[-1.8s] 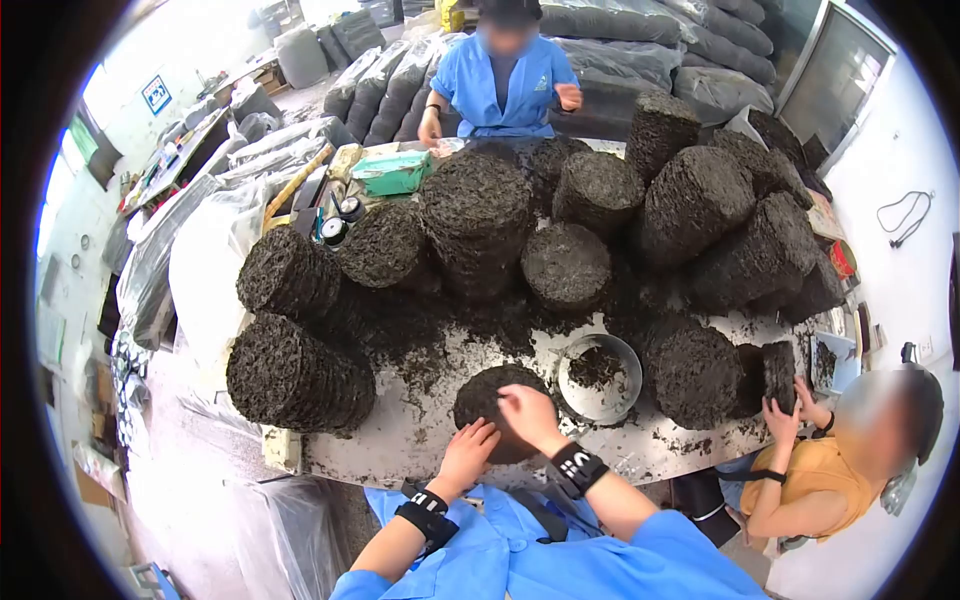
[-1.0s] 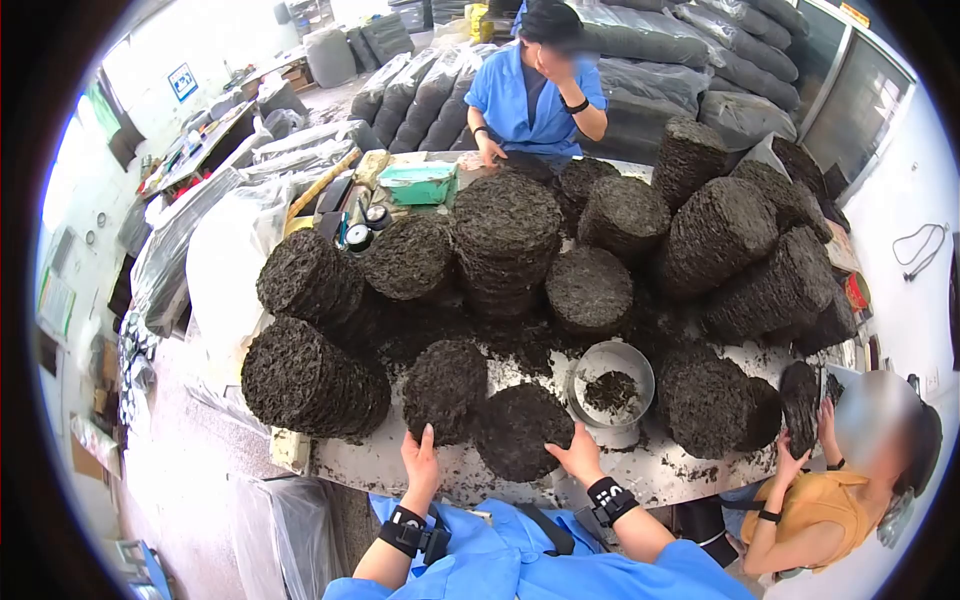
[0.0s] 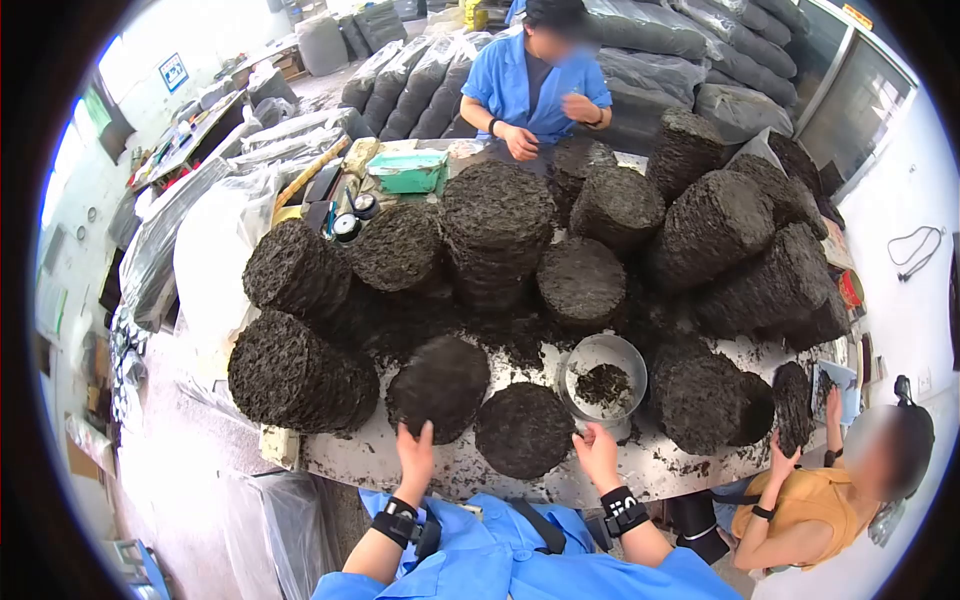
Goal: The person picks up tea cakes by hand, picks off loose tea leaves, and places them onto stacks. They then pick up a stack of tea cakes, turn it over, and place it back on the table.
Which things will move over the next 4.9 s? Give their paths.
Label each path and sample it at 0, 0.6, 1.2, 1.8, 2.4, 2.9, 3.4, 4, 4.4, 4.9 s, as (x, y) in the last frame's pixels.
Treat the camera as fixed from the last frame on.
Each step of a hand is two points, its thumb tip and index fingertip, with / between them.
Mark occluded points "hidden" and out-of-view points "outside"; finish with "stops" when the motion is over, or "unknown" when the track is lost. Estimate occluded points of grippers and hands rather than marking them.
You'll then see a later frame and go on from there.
round dark tea cake: (438, 387) (422, 401) stops
left hand: (429, 424)/(419, 411) (500, 475)/(511, 445) (501, 474)/(510, 443) (437, 447)/(435, 425) (437, 447)/(435, 424) (515, 476)/(520, 440) (494, 455)/(493, 431) (504, 477)/(512, 449) (501, 476)/(507, 445) (516, 476)/(509, 441)
right hand: (572, 437)/(586, 425) (560, 427)/(574, 418) (517, 392)/(521, 394) (459, 414)/(457, 415) (498, 382)/(500, 380) (572, 433)/(576, 427) (571, 431)/(569, 425) (555, 435)/(573, 422) (567, 426)/(565, 429) (567, 424)/(562, 428)

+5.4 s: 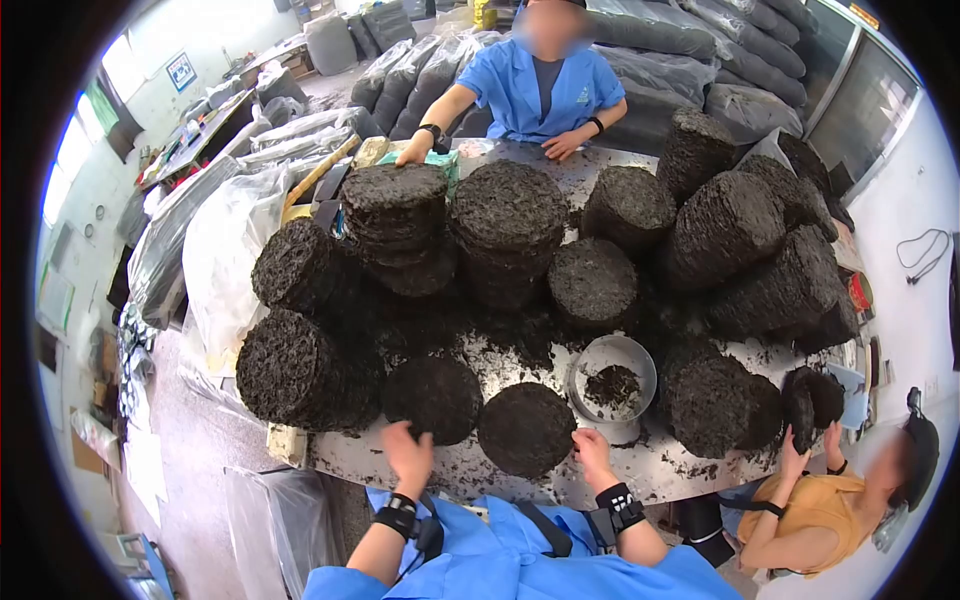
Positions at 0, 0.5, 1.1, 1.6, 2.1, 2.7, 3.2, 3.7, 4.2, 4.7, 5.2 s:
round dark tea cake: (526, 429) (526, 429) (526, 426) (433, 400) (499, 375) (537, 385) (546, 397) (548, 417) (519, 412) (428, 397) (428, 397)
round dark tea cake: hidden hidden hidden (524, 428) hidden hidden hidden hidden hidden (525, 426) (470, 395)
left hand: (427, 433)/(411, 425) (414, 424)/(392, 417) (515, 468)/(520, 445) (402, 428)/(386, 432) (481, 423)/(468, 408) (513, 418)/(509, 399) (521, 426)/(519, 405) (511, 414)/(522, 410) (466, 404)/(474, 398) (517, 479)/(523, 449) (439, 422)/(434, 414)
right hand: (572, 431)/(574, 430) (574, 435)/(579, 432) (565, 434)/(571, 433) (567, 431)/(574, 422) (498, 433)/(499, 425) (601, 407)/(607, 401) (527, 409)/(526, 402) (530, 414)/(533, 414) (566, 414)/(565, 409) (560, 434)/(573, 434) (571, 435)/(580, 434)

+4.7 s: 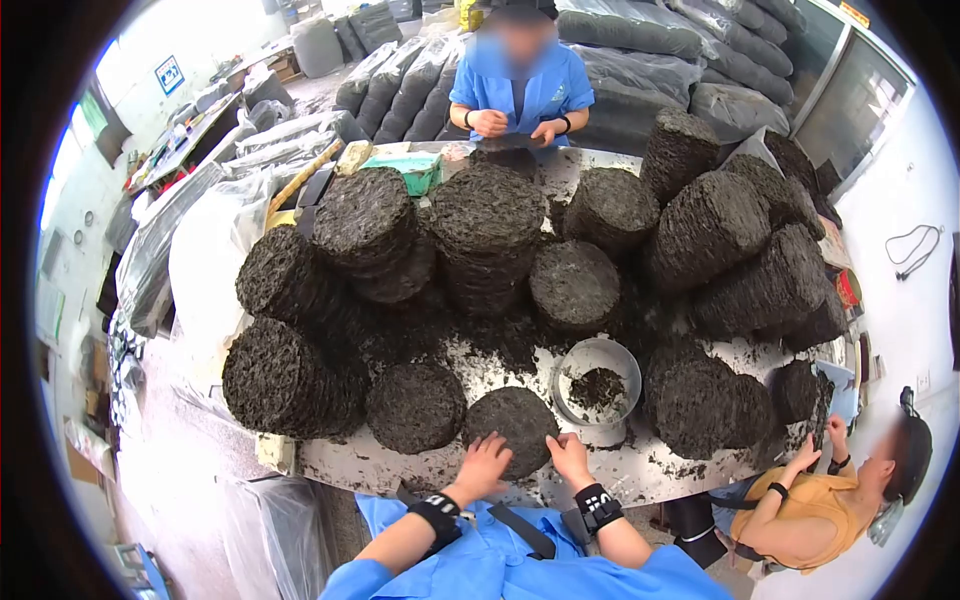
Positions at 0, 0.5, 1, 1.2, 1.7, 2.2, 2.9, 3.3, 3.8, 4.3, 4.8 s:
round dark tea cake: (510, 430) (453, 400) (410, 402) (410, 402) hidden hidden hidden hidden hidden hidden hidden
round dark tea cake: hidden (513, 432) (513, 426) (513, 434) (413, 404) (483, 432) (505, 449) (504, 441) (418, 395) (417, 417) (417, 417)
round dark tea cake: hidden hidden hidden hidden (511, 436) hidden hidden hidden (514, 435) (519, 440) (492, 442)
left hand: (503, 483)/(508, 453) (423, 428)/(418, 421) (519, 466)/(505, 441) (455, 431)/(444, 422) (396, 424)/(377, 412) (468, 463)/(455, 418) (486, 471)/(489, 427) (479, 461)/(471, 419) (422, 431)/(399, 406) (507, 452)/(496, 445) (477, 436)/(476, 429)
right hand: (545, 438)/(558, 437) (557, 438)/(566, 436) (547, 428)/(541, 433) (542, 442)/(543, 435) (549, 445)/(559, 433) (478, 422)/(481, 415) (514, 435)/(511, 423) (609, 391)/(615, 377) (555, 444)/(572, 441) (529, 453)/(546, 446) (545, 445)/(555, 427)

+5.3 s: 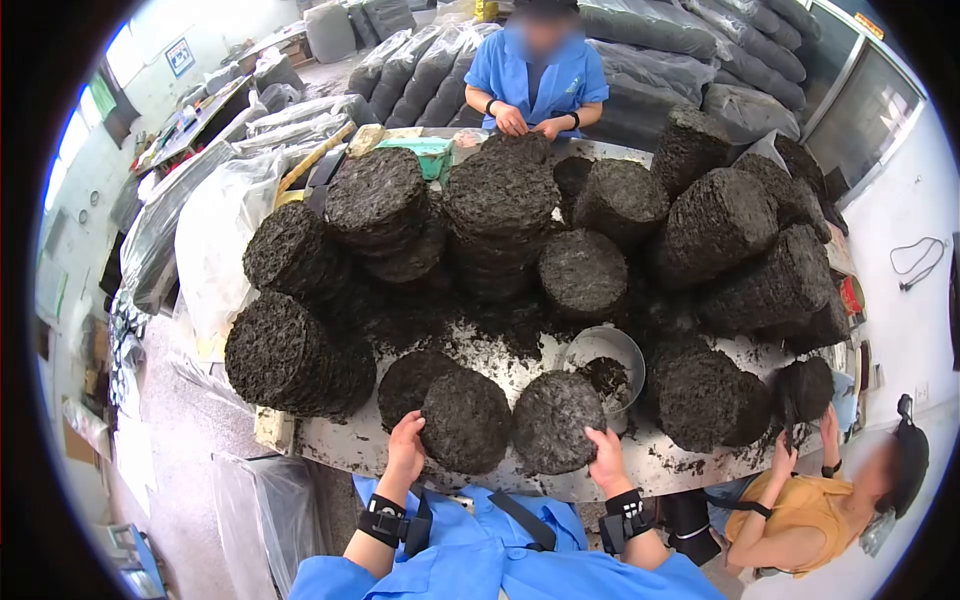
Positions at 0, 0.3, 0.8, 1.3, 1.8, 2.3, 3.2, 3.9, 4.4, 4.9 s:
round dark tea cake: (463, 420) (457, 409) (513, 414) (512, 409) (514, 407) (515, 403) (465, 408) (422, 394) hidden hidden
round dark tea cake: (558, 421) (562, 414) hidden hidden hidden hidden (522, 411) (557, 402) (406, 381) (408, 381)
left hand: (418, 420)/(425, 410) (407, 418)/(410, 405) (476, 430)/(463, 400) (484, 428)/(470, 395) (483, 422)/(473, 394) (530, 436)/(511, 416) (458, 416)/(452, 400) (378, 423)/(365, 409) (387, 403)/(395, 392) (389, 404)/(397, 397)
right hand: (588, 429)/(583, 416) (588, 422)/(589, 411) (577, 420)/(561, 409) (558, 416)/(560, 408) (605, 394)/(619, 376) (528, 423)/(539, 414) (547, 429)/(559, 411) (601, 426)/(599, 407) (500, 402)/(497, 393) (466, 405)/(471, 407)

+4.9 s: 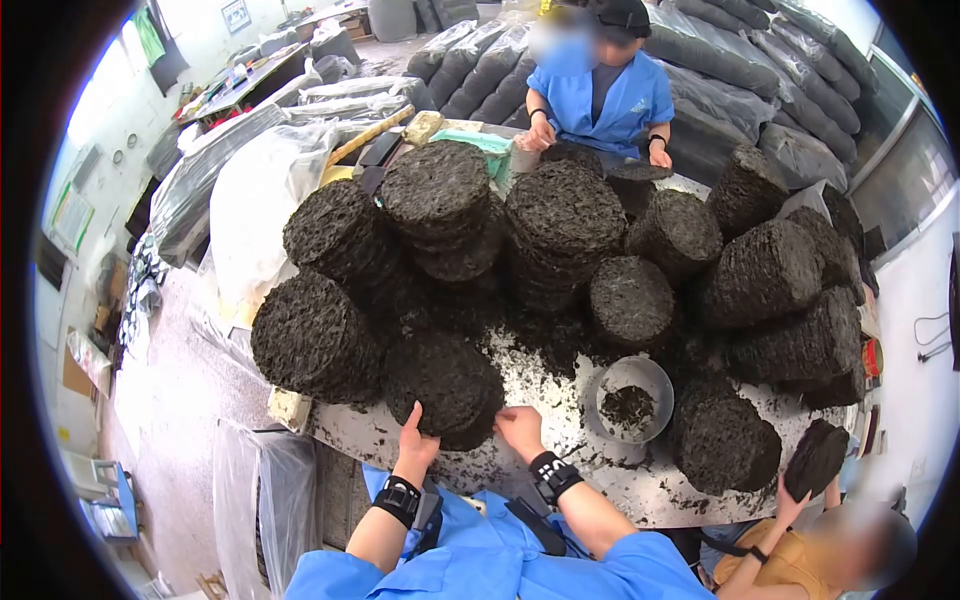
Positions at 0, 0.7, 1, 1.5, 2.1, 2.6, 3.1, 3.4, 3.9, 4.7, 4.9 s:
round dark tea cake: (441, 382) (505, 413) (522, 425) (563, 439) (561, 445) (557, 423) (543, 439) (479, 399) (488, 412) stops
small stack of dark tea cakes: hidden hidden hidden hidden hidden (567, 417) (570, 419) (578, 416) (546, 422) (523, 421) (530, 421)
left hand: (417, 402)/(426, 396) (467, 434)/(468, 415) (486, 438)/(466, 405) (512, 454)/(497, 406) (517, 449)/(499, 405) (490, 447)/(487, 434) (467, 450)/(472, 431) (427, 425)/(409, 403) (512, 448)/(506, 442) (456, 448)/(480, 425) (456, 440)/(475, 424)
right hand: (495, 415)/(499, 417) (589, 424)/(572, 419) (563, 434)/(551, 423) (506, 439)/(508, 434) (624, 434)/(636, 420) (612, 429)/(601, 423) (619, 432)/(607, 424) (632, 431)/(620, 425) (536, 470)/(546, 451) (577, 446)/(591, 428) (583, 446)/(588, 429)

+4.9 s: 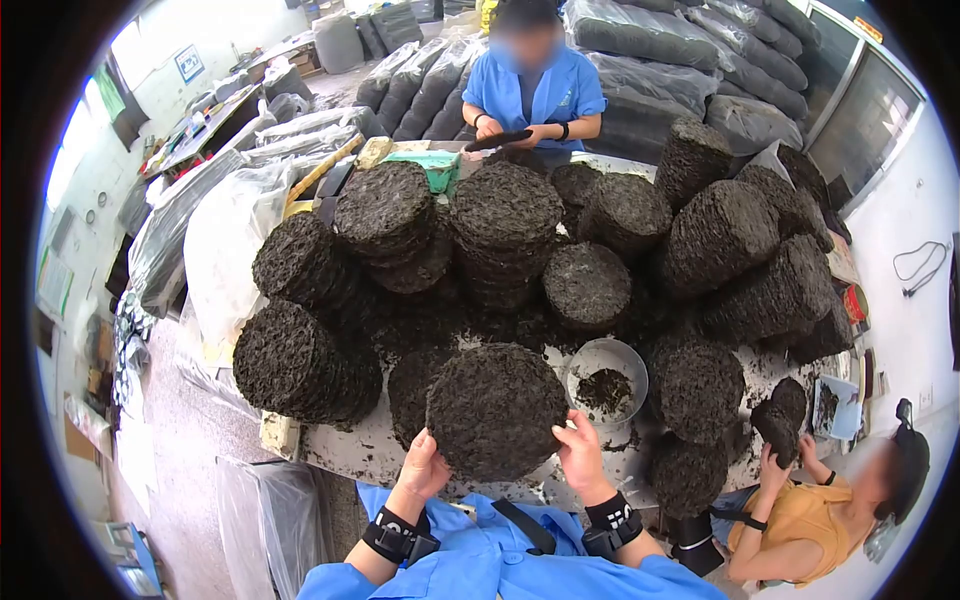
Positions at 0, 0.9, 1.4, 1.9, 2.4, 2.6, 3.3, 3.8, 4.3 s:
small stack of dark tea cakes: (497, 411) (619, 411) (617, 407) (503, 405) (504, 432) (507, 457) (511, 446) stops
left hand: (427, 437)/(446, 422) (467, 392)/(441, 382) (441, 403)/(442, 398) (457, 429)/(441, 411) (462, 436)/(442, 401) (475, 442)/(463, 402) (492, 431)/(485, 417) (492, 428)/(484, 415) (496, 434)/(493, 420)
right hand: (553, 430)/(556, 413) (579, 437)/(554, 428) (594, 431)/(572, 424) (567, 413)/(566, 407) (554, 419)/(551, 405) (532, 440)/(529, 418) (510, 428)/(510, 427) (570, 411)/(573, 402) (509, 425)/(510, 418)

